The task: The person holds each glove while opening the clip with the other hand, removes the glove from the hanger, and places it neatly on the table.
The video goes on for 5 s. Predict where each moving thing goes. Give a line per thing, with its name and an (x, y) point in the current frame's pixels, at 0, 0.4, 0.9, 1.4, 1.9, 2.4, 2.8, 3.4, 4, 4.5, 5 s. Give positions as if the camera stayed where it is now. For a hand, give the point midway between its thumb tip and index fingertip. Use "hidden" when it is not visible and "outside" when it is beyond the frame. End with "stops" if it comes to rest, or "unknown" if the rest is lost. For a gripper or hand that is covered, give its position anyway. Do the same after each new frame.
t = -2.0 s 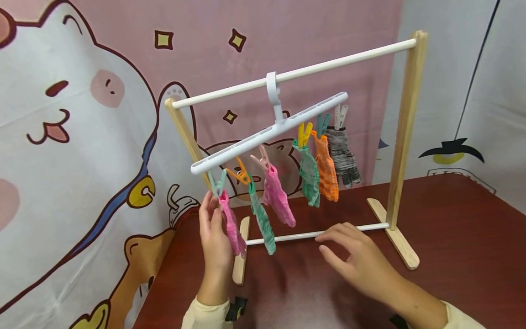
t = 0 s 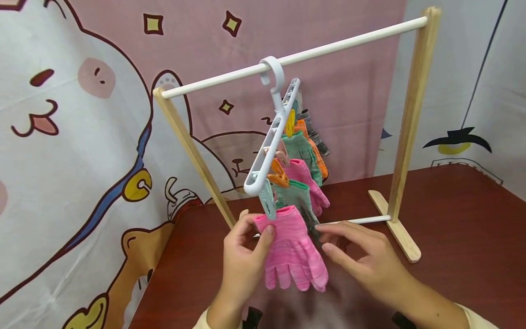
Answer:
pink knit glove: (292, 249) (302, 251) (302, 259) (302, 259) (303, 259) (302, 258) (301, 260) (303, 258) (305, 253) (309, 248) (342, 234)
left hand: (279, 227) (294, 233) (297, 232) (284, 208) (292, 190) (292, 189) (287, 188) (250, 198) (223, 197) (237, 215) (237, 216)
right hand: (326, 242) (314, 257) (315, 267) (316, 269) (316, 267) (315, 266) (313, 267) (315, 266) (318, 261) (323, 257) (350, 238)

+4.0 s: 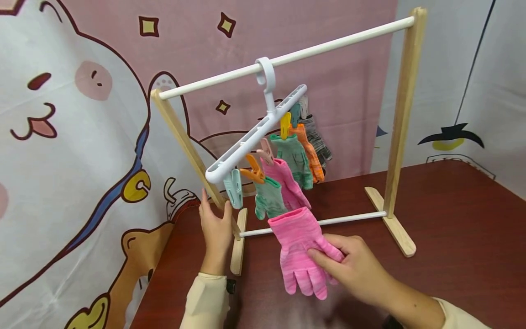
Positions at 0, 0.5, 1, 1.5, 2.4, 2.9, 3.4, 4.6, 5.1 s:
pink knit glove: (302, 249) (305, 244) (335, 231) (358, 231) (376, 251) (381, 251) (386, 257) (386, 263) (387, 264)
left hand: (221, 196) (236, 214) stops
right hand: (314, 257) (319, 252) (346, 233) (367, 224) (375, 238) (381, 235) (387, 240) (396, 249) (400, 250)

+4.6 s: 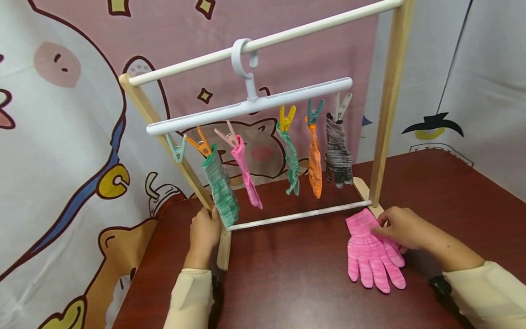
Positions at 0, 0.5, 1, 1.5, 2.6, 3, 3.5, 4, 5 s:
gray striped knit glove: (338, 153) (338, 153) (338, 153) (338, 153) (338, 153) (338, 153) (338, 153) (334, 151) (339, 167)
right hand: (381, 237) (385, 237) (383, 232) (378, 222) (370, 173) (366, 166) (360, 152) (349, 149) (356, 174)

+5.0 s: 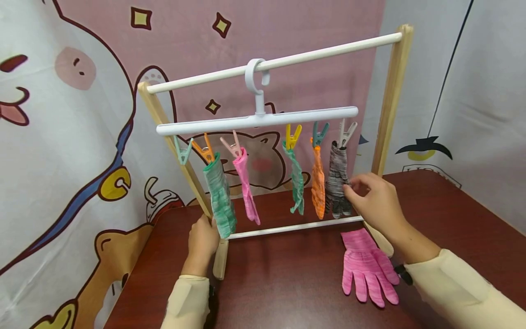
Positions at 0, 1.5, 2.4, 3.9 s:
gray striped knit glove: (338, 181) (352, 199) (346, 202) (338, 218)
left hand: (218, 220) (252, 263) (337, 206) (343, 199)
right hand: (354, 188) (364, 203) (357, 207) (350, 227)

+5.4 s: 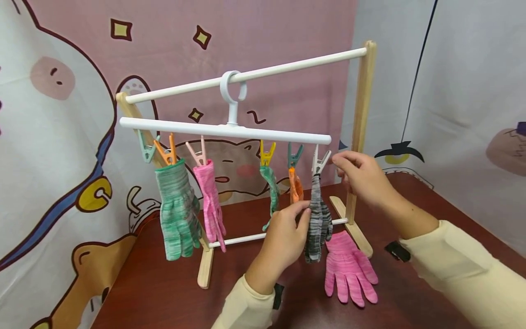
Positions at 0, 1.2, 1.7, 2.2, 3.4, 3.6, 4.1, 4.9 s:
gray striped knit glove: (318, 220) (316, 221) (316, 219) (316, 219) (316, 224) (318, 226) (319, 222) (335, 228)
left hand: (320, 207) (317, 206) (317, 205) (317, 205) (317, 212) (316, 215) (318, 210) (329, 198)
right hand: (337, 161) (324, 150) (324, 147) (326, 149) (325, 147) (325, 147) stops

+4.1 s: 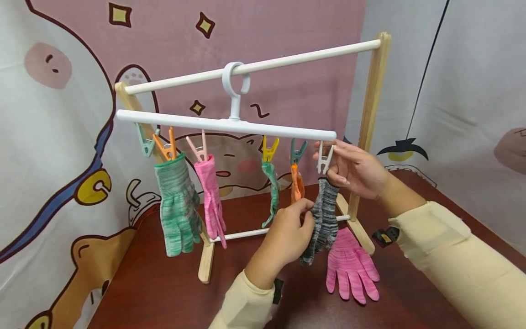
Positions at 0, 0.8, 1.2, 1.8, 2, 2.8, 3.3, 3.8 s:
gray striped knit glove: (323, 222) (340, 229) (334, 229) (330, 231) (329, 232) (326, 232) (322, 230) (321, 230)
left hand: (322, 210) (334, 198) (330, 197) (330, 200) (330, 203) (332, 209) (327, 208) (328, 208)
right hand: (331, 146) (328, 147) (329, 147) (329, 146) (329, 146) (335, 139) (354, 152) (374, 179)

